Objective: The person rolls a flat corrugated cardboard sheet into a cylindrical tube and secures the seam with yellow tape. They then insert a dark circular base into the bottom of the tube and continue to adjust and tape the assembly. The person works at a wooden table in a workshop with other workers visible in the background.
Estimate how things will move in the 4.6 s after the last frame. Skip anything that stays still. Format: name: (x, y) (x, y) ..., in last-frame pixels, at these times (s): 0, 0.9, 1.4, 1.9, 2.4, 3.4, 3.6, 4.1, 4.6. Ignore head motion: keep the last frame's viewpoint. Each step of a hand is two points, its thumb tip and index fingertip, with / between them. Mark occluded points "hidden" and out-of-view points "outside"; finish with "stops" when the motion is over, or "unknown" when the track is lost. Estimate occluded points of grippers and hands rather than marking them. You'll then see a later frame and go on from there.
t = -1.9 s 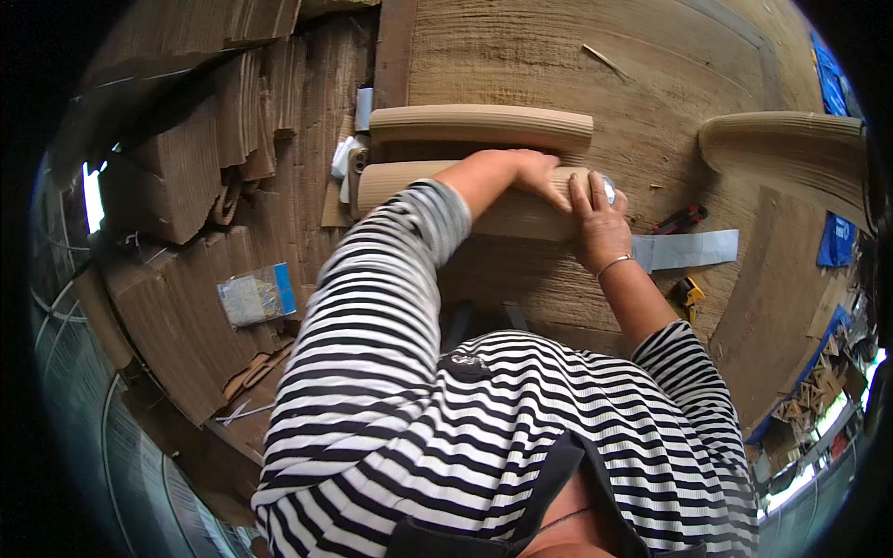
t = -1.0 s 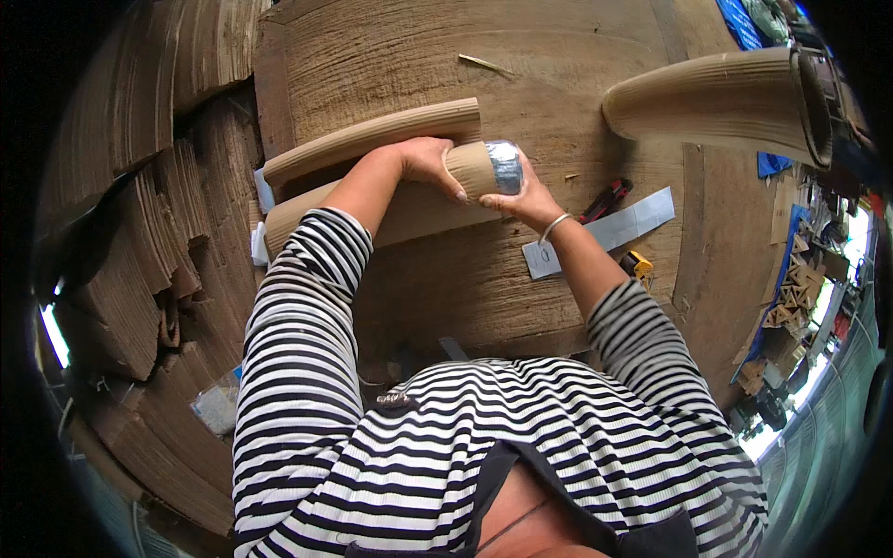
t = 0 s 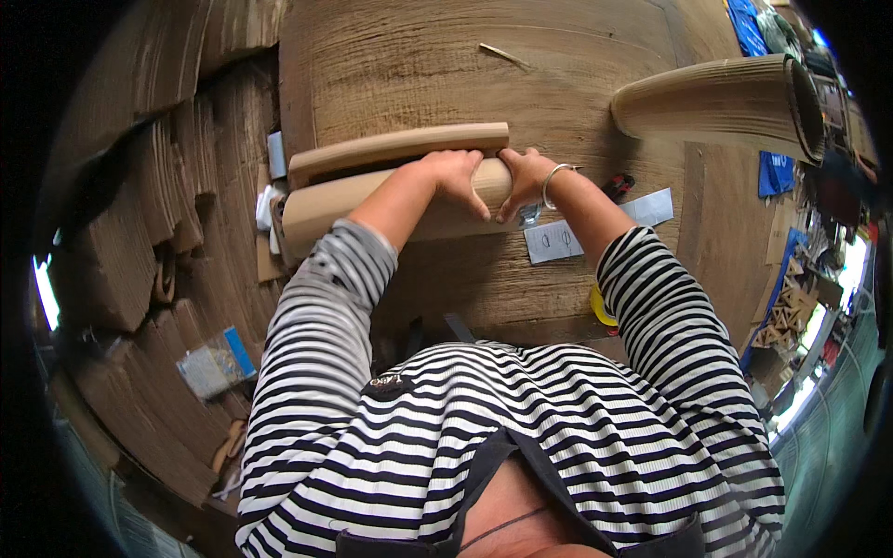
rolled corrugated cardboard tube with plastic-wrapped end: (412, 206) (407, 223) (415, 233) (402, 243) (415, 237) (398, 247) (392, 245) (406, 248) (413, 254)
red and black utility knife: (617, 187) (617, 187) (617, 187) (617, 187) (594, 189) (346, 203) (333, 207) (486, 210) (576, 176)
left hand: (480, 220)/(473, 167) (499, 222)/(496, 171) (422, 195)/(406, 201) (453, 270)/(459, 200) (443, 267)/(450, 198) (472, 258)/(474, 241) (470, 271)/(471, 258) (468, 265)/(472, 230) (451, 263)/(466, 232)
right hand: (507, 224)/(502, 155) (516, 269)/(508, 195) (518, 260)/(510, 194) (481, 268)/(487, 200) (609, 181)/(599, 162) (370, 200)/(340, 197) (356, 203)/(331, 202) (504, 214)/(474, 204) (579, 176)/(564, 156)

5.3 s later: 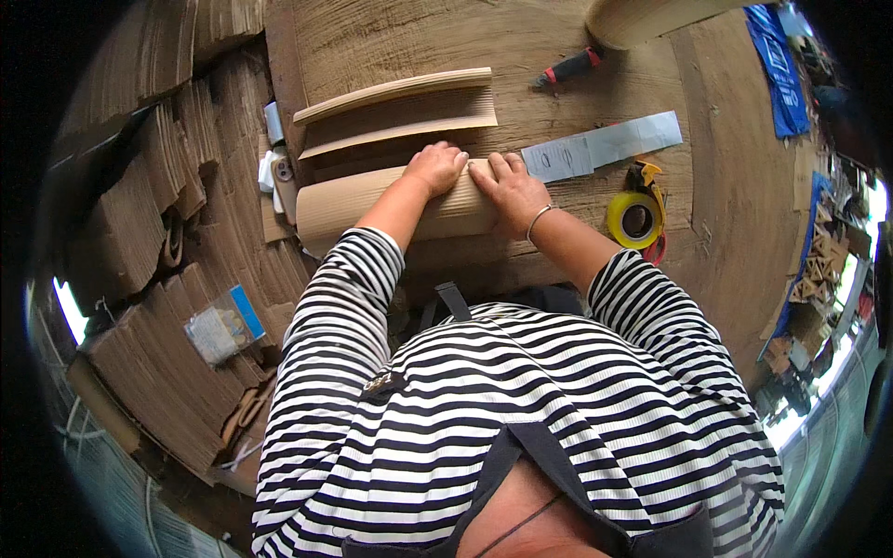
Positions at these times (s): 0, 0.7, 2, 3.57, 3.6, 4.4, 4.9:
rolled corrugated cardboard tube with plastic-wrapped end: (413, 204) (421, 244) (418, 178) (467, 53) (438, 76) (424, 269) (437, 267)
left hand: (465, 159)/(458, 159) (475, 208)/(479, 190) (457, 229)/(455, 207) (541, 132)/(541, 117) (531, 159)/(531, 142) (496, 268)/(495, 217) (500, 270)/(512, 228)
right hand: (504, 223)/(471, 165) (509, 234)/(483, 222) (527, 222)/(527, 161) (577, 144)/(606, 92) (572, 159)/(596, 100) (507, 272)/(494, 224) (648, 210)/(672, 192)

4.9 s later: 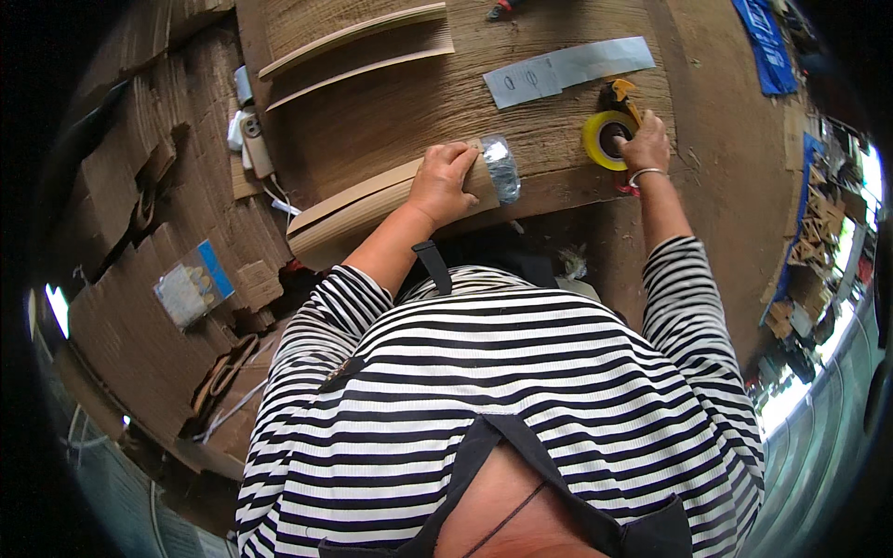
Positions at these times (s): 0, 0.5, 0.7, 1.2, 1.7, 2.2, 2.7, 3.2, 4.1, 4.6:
rolled corrugated cardboard tube with plastic-wrapped end: (402, 201) (400, 211) (398, 213) (402, 215) (403, 216) (405, 207) (390, 203) (392, 195) (415, 196) (415, 172)
yellow tape dispenser with tape roll: (613, 128) (600, 162) (551, 199) (504, 194) (507, 195) (512, 248) (507, 249) (502, 242) (519, 308) (501, 220)
left hand: (470, 199)/(477, 151) (475, 210)/(478, 165) (478, 207)/(484, 166) (485, 196)/(491, 178) (488, 204)/(496, 184) (486, 201)/(491, 165) (481, 197)/(482, 142) (466, 194)/(469, 130) (478, 205)/(475, 133) (462, 146)/(456, 97)
right hand: (625, 133)/(648, 113) (611, 162)/(623, 135) (562, 193)/(570, 144) (504, 167)/(520, 139) (496, 173)/(511, 151) (517, 240)/(532, 197) (494, 239)/(508, 199) (492, 234)/(502, 197) (515, 323)/(529, 285) (500, 241)/(508, 198)

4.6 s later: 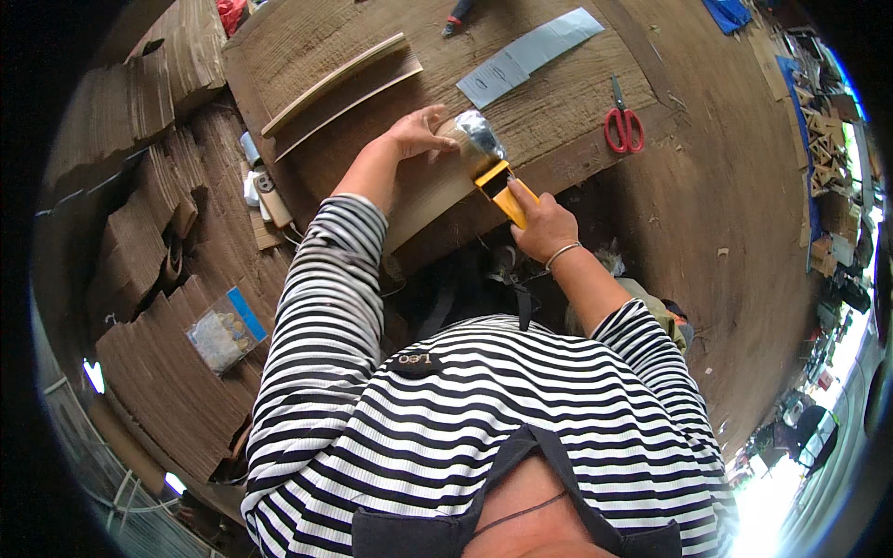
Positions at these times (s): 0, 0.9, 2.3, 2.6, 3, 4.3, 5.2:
rolled corrugated cardboard tube with plastic-wrapped end: (419, 184) (387, 151) (354, 164) (354, 162) (358, 153) (387, 160) (351, 142)
yellow tape dispenser with tape roll: (507, 197) (478, 155) (433, 130) (486, 177) (442, 140) (486, 161) (491, 156)
left hand: (455, 147)/(439, 108) (430, 132)/(420, 84) (418, 144)/(384, 89) (415, 140)/(379, 86) (388, 127)/(375, 84) (424, 137)/(410, 89) (411, 117)/(386, 65)
right hand: (516, 228)/(511, 182) (488, 180)/(481, 142) (449, 164)/(439, 119) (502, 211)/(486, 162) (450, 152)/(442, 125) (500, 190)/(491, 149) (505, 186)/(498, 141)

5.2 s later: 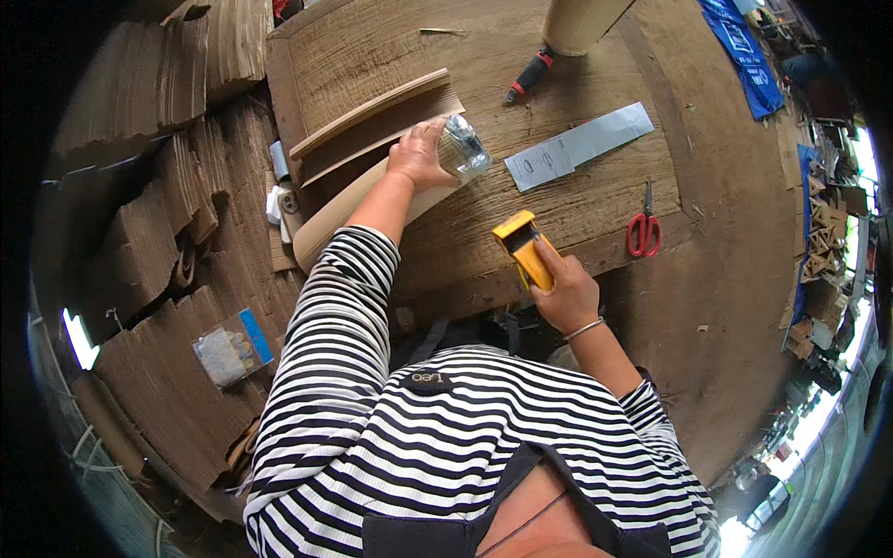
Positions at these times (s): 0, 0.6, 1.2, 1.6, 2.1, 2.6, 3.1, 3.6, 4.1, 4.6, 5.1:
rolled corrugated cardboard tube with plastic-wrapped end: (391, 193) (413, 204) (412, 235) (414, 244) (423, 228) (447, 246) (446, 242) (577, 312) (577, 312) (577, 312) (451, 208)
yellow tape dispenser with tape roll: (526, 252) (498, 208) (496, 235) (544, 290) (533, 271) (607, 239) (577, 249) (570, 238) (564, 229) (593, 232) (583, 227)
left hand: (455, 184)/(441, 119) (451, 179)/(459, 143) (470, 224)/(457, 161) (472, 229)/(456, 161) (469, 212)/(456, 150) (515, 271)/(516, 205) (496, 265)/(482, 203) (832, 418)/(847, 395) unknown
right hand: (531, 283)/(537, 241) (499, 235)/(499, 200) (508, 264)/(505, 225) (553, 319)/(551, 280) (535, 278)/(536, 246) (619, 248)/(617, 215) (588, 271)/(582, 247) (576, 238)/(568, 218) (586, 246)/(570, 219) (586, 234)/(575, 213) (589, 231)/(581, 199)

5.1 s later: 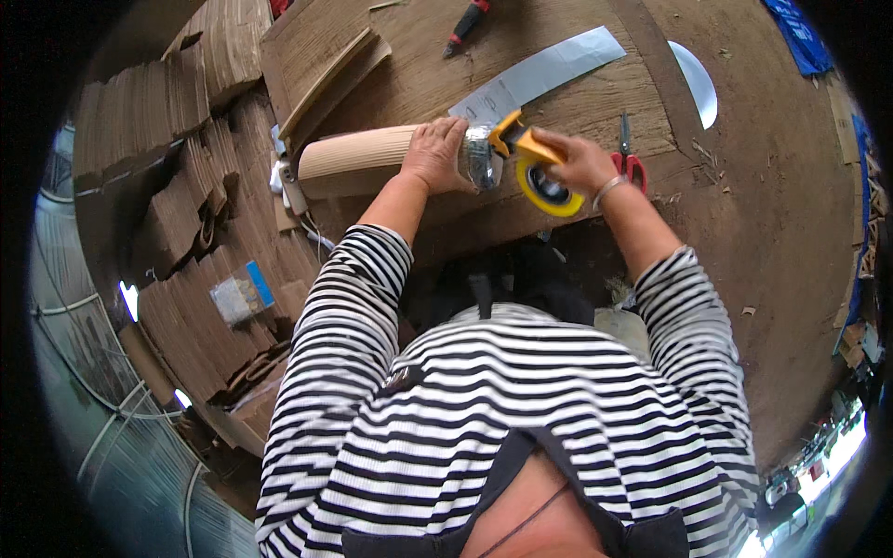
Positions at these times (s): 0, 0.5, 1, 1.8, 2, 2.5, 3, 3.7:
rolled corrugated cardboard tube with plastic-wrapped end: (395, 162) (404, 143) (398, 203) (401, 212) (399, 193) (402, 186) (396, 162) (407, 147)
yellow tape dispenser with tape roll: (539, 167) (522, 284) (528, 280) (561, 215) (550, 203) (499, 298) (501, 291) (576, 305)
left hand: (470, 185)/(464, 119) (471, 153)/(473, 101) (473, 221)/(449, 165) (480, 244)/(474, 181) (484, 224)/(487, 156) (492, 197)/(495, 135) (474, 182)/(479, 121) (326, 150)/(320, 143)
right hand: (546, 171)/(534, 137) (523, 290)/(531, 255) (532, 293)/(517, 255) (564, 221)/(546, 192) (550, 203)/(543, 171) (499, 299)/(499, 267) (496, 297)/(492, 268) (555, 332)/(582, 304)

